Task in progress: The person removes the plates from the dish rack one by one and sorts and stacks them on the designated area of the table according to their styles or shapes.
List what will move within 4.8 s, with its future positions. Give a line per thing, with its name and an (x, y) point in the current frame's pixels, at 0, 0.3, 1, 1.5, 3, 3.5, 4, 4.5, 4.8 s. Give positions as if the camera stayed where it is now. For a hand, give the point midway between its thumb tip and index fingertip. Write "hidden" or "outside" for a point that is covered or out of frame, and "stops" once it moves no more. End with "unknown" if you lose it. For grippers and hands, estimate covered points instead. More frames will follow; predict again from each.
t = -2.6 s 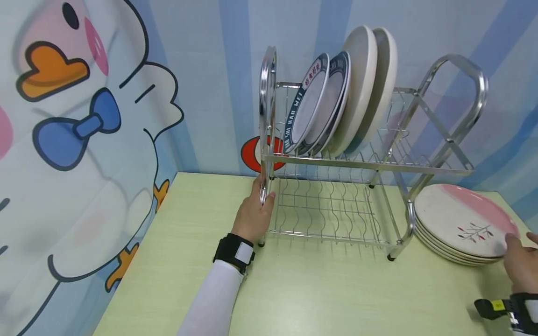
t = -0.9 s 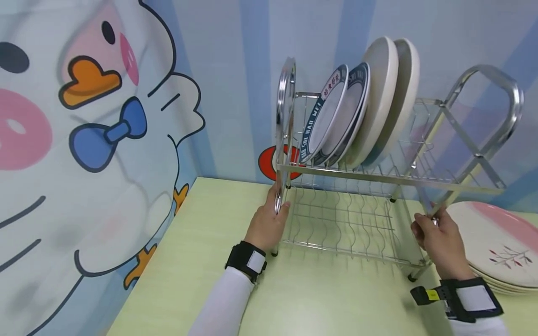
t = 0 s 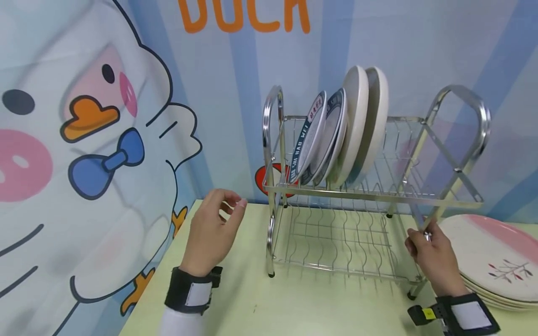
small white plate with blue lettered rim: (308, 137) (308, 137) (308, 137) (315, 132) (257, 86) (171, 107) (199, 178) (211, 199) (216, 203)

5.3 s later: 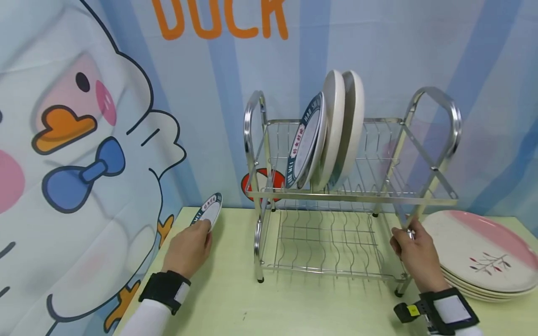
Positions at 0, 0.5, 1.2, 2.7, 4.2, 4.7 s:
small white plate with blue lettered rim: (207, 215) (204, 228) stops
left hand: (214, 229) (223, 238) (223, 245) (239, 221) (300, 165) (301, 165)

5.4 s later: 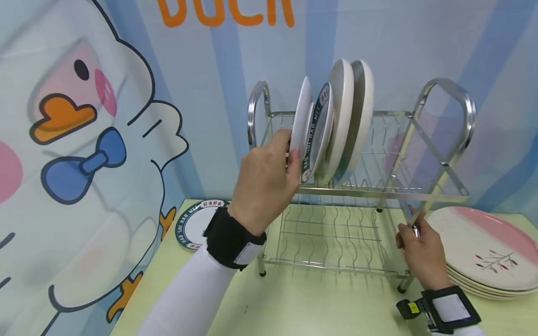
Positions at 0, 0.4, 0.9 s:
small white plate with blue lettered rim: (300, 126) (293, 109) (272, 101)
left hand: (292, 148) (283, 143) (260, 154)

